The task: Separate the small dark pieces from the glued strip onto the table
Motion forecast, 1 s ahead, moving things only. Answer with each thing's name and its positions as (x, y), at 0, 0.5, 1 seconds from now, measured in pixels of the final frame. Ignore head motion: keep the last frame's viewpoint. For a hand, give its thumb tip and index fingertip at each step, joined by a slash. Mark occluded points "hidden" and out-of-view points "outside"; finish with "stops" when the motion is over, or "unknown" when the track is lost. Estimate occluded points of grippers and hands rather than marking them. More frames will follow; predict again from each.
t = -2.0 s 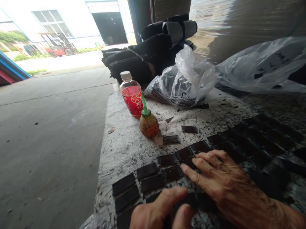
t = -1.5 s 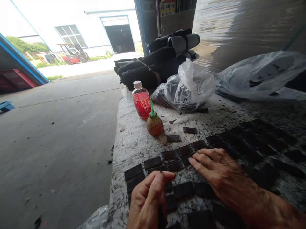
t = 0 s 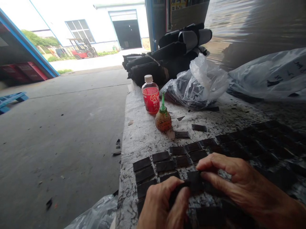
small dark rectangular piece: (195, 180) (182, 156) (180, 157)
right hand: (203, 172)/(196, 175) (191, 154)/(183, 152) (190, 152)/(181, 151)

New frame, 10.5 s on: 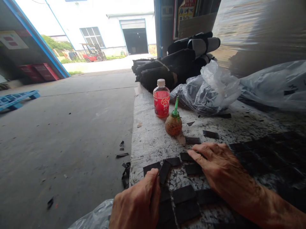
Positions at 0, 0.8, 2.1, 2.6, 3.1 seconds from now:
left hand: (156, 184)/(159, 171) (162, 186)/(164, 172) (178, 205)/(182, 187) (160, 176)/(175, 159) (169, 166)/(182, 158)
right hand: (203, 159)/(187, 153) (214, 155)/(196, 153) (203, 163)/(183, 159) (216, 158)/(196, 159) (205, 161)/(193, 160)

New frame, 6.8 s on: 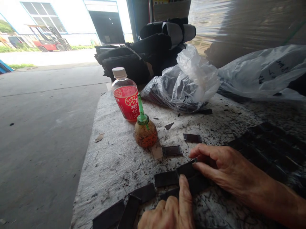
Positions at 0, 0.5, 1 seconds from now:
right hand: (196, 161)/(189, 160) (199, 160)/(190, 159) (208, 186)/(188, 173)

